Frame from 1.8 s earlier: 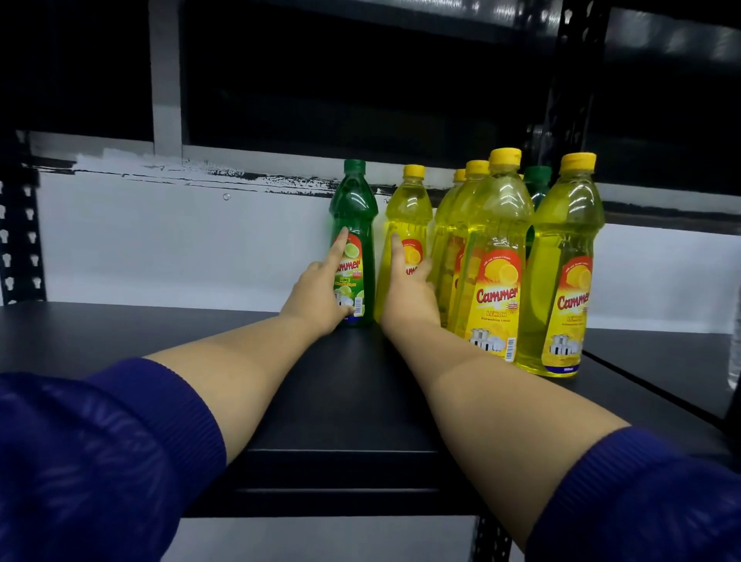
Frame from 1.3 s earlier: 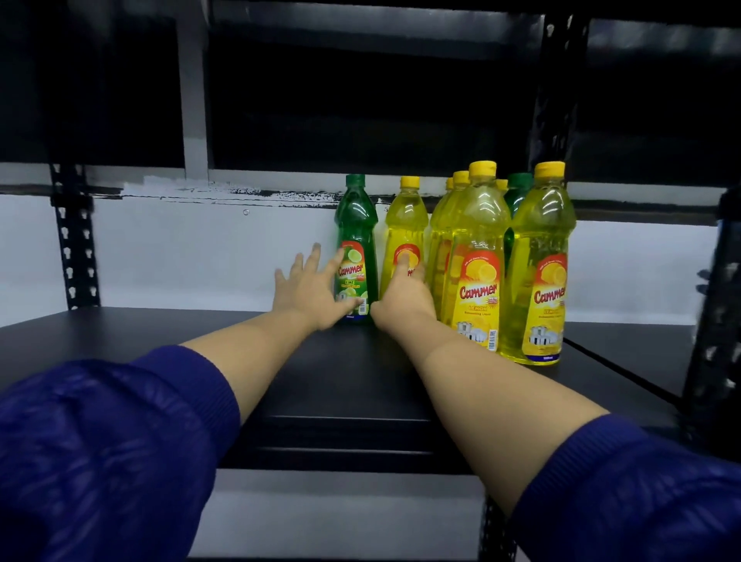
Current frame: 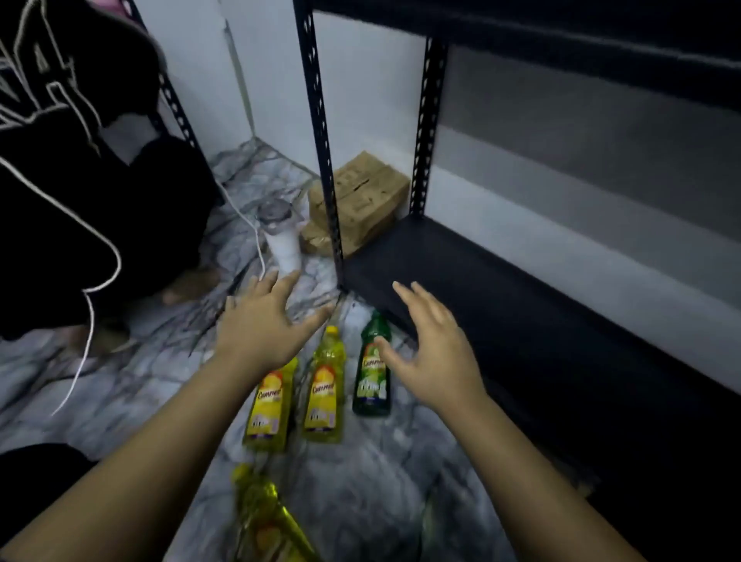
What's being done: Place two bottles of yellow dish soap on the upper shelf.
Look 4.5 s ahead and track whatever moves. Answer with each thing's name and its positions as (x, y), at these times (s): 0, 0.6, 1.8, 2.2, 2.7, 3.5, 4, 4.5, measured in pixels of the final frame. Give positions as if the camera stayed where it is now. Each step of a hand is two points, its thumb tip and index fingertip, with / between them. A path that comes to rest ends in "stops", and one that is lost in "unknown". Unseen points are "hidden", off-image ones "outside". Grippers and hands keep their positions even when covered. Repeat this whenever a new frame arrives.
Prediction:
yellow dish soap bottle: (271, 400) (272, 402) (266, 411) (268, 414) (288, 416) hidden hidden hidden
yellow dish soap bottle: (269, 527) (269, 527) (309, 498) (314, 490) (360, 451) outside hidden hidden
left hand: (333, 304)/(296, 265) (283, 417)/(262, 386) (302, 385)/(263, 378) (301, 387)/(267, 376) (336, 362)/(297, 327) outside unknown
right hand: (375, 336)/(398, 279) (306, 469)/(319, 426) (323, 523)/(339, 467) (338, 499)/(364, 460) (383, 394)/(436, 350) unknown

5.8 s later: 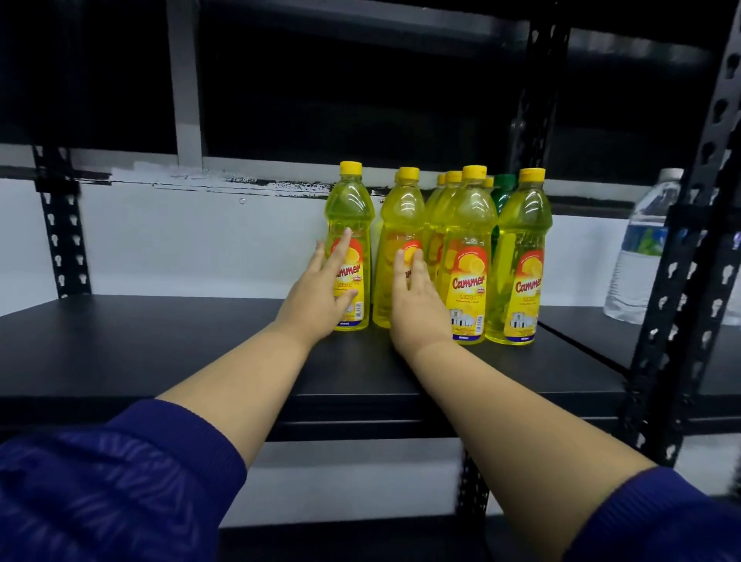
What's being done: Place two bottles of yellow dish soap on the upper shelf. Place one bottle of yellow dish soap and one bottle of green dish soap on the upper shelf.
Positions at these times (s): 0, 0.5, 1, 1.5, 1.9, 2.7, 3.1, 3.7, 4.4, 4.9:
left hand: (354, 290)/(347, 227) (355, 303)/(349, 230) (355, 306)/(347, 233) (355, 303)/(345, 233) (358, 304)/(350, 232) (356, 308)/(350, 234) (367, 301)/(344, 245) outside/(122, 464) outside outside
right hand: (402, 309)/(405, 245) (383, 310)/(380, 264) (377, 285)/(407, 226) (372, 279)/(424, 228) (374, 285)/(410, 223) (443, 283)/(462, 224) (413, 292)/(449, 231) outside/(220, 465) outside outside

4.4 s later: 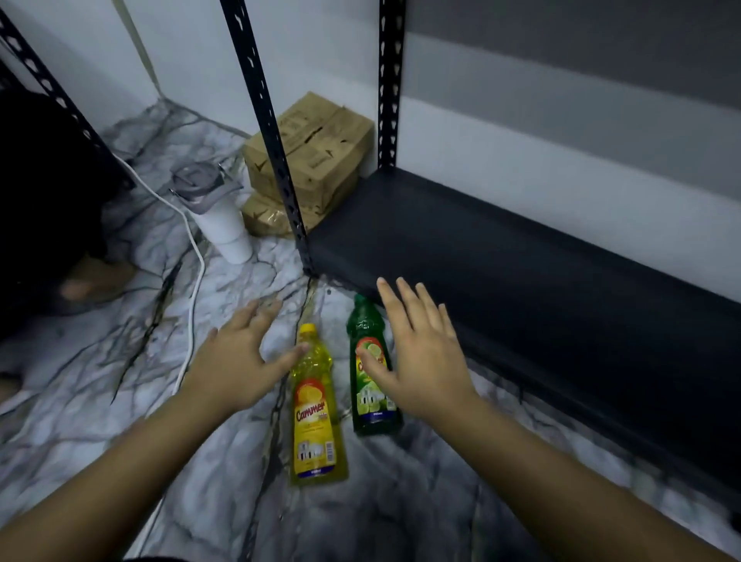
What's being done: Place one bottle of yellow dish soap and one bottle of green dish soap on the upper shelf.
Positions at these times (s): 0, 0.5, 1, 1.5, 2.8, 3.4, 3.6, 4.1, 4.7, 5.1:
green dish soap bottle: (372, 366) (371, 364) (394, 391) (423, 419) hidden hidden hidden hidden hidden hidden
left hand: (308, 341)/(279, 297) (345, 382)/(298, 333) (334, 426)/(337, 349) (347, 403)/(341, 353) unknown
right hand: (360, 343)/(385, 277) (354, 360)/(381, 310) (376, 406)/(403, 349) (397, 414)/(413, 360) unknown

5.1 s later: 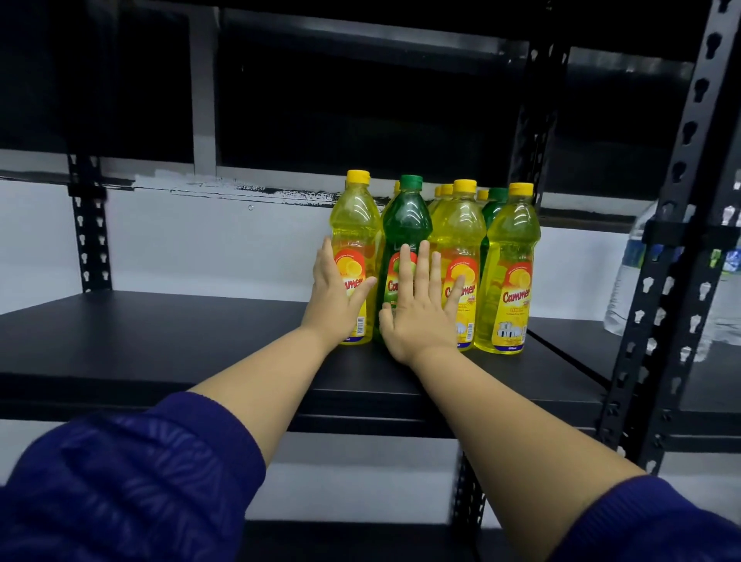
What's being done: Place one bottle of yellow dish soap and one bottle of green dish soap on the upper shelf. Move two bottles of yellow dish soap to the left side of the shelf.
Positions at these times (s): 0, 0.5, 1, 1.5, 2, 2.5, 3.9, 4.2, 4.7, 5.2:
yellow dish soap bottle: (341, 215) (341, 215) (341, 215) (341, 215) (341, 215) (341, 215) (341, 215) (337, 238) (251, 232) (175, 225)
yellow dish soap bottle: (354, 260) (351, 256) (351, 256) (351, 256) (351, 256) (351, 256) (211, 243) (202, 237) (118, 235) (88, 236)
left hand: (373, 277)/(327, 236) (369, 287)/(329, 235) (354, 317)/(310, 280) (349, 328)/(304, 294) (299, 315)/(286, 281) (299, 272)/(291, 246) (228, 250)/(205, 232) (232, 227)/(184, 208) (150, 226)/(107, 206) (117, 257)/(68, 243)
right hand: (388, 301)/(412, 245) (390, 298)/(426, 243) (364, 329)/(390, 273) (366, 335)/(391, 275) (366, 314)/(395, 263) (336, 297)/(382, 249) (308, 229)/(355, 173) (320, 223)/(365, 194) (228, 213)/(277, 187) (154, 211)/(208, 184)

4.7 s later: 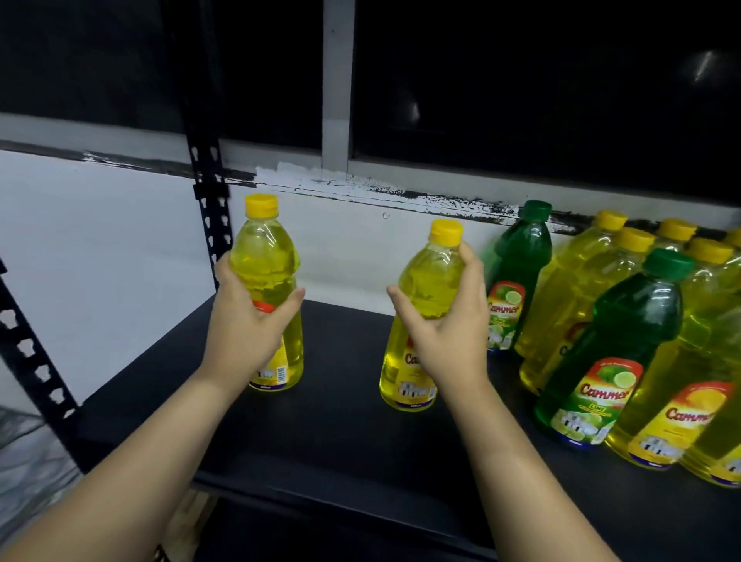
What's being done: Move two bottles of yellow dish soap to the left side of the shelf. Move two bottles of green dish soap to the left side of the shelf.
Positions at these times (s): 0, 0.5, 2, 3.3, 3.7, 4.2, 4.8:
yellow dish soap bottle: (425, 317) (330, 293) (308, 270) (215, 264) (213, 265) stops
yellow dish soap bottle: (269, 294) (232, 273) (246, 237) stops
left hand: (302, 288)/(255, 258) (262, 302)/(214, 280) (254, 280)/(210, 270) (249, 314)/(203, 293) (247, 315)/(202, 294) (265, 329)/(228, 308) (485, 321)/(461, 280)
right hand: (396, 287)/(455, 244) (307, 272)/(364, 228) (284, 279)/(322, 249) (282, 338)/(313, 309) (280, 338)/(312, 308) (332, 327)/(348, 281) (622, 315)/(713, 283)

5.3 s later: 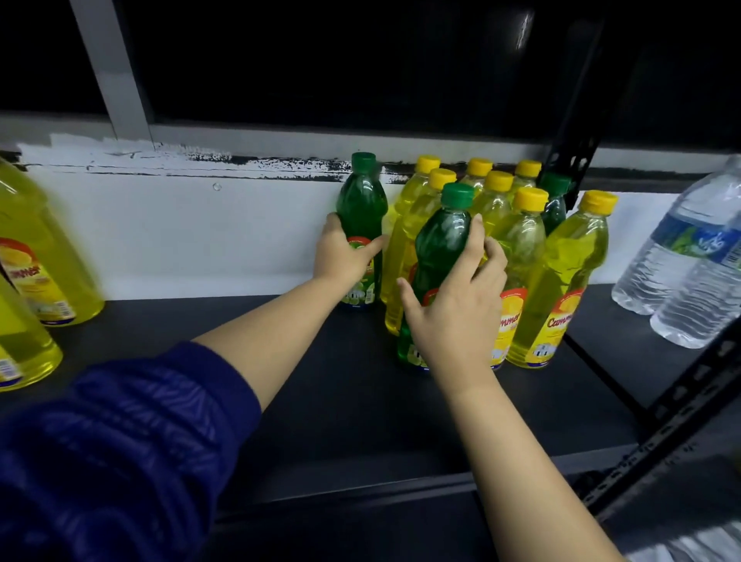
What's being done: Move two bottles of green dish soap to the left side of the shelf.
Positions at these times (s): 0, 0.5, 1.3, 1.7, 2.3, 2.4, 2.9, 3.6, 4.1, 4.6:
green dish soap bottle: (361, 229) (289, 256) (95, 269) (109, 232) (120, 220) (119, 221) (67, 223) stops
green dish soap bottle: (438, 276) (405, 289) (232, 265) (224, 261) (226, 261) (227, 260) (203, 271) (122, 285) (109, 267) (106, 268)
left hand: (388, 234)/(350, 220) (317, 261)/(287, 240) (165, 301)/(87, 270) (177, 272)/(114, 256) (188, 268)/(132, 251) (188, 267)/(132, 253) (137, 317)/(106, 288) (162, 292)/(98, 264) (165, 338)/(98, 319) (164, 334)/(82, 313)
right hand: (403, 275)/(482, 222) (369, 284)/(437, 240) (188, 265)/(238, 239) (180, 262)/(231, 233) (182, 266)/(230, 236) (182, 266)/(228, 236) (186, 297)/(205, 251) (210, 316)/(211, 271) (224, 334)/(244, 304) (223, 332)/(249, 296)

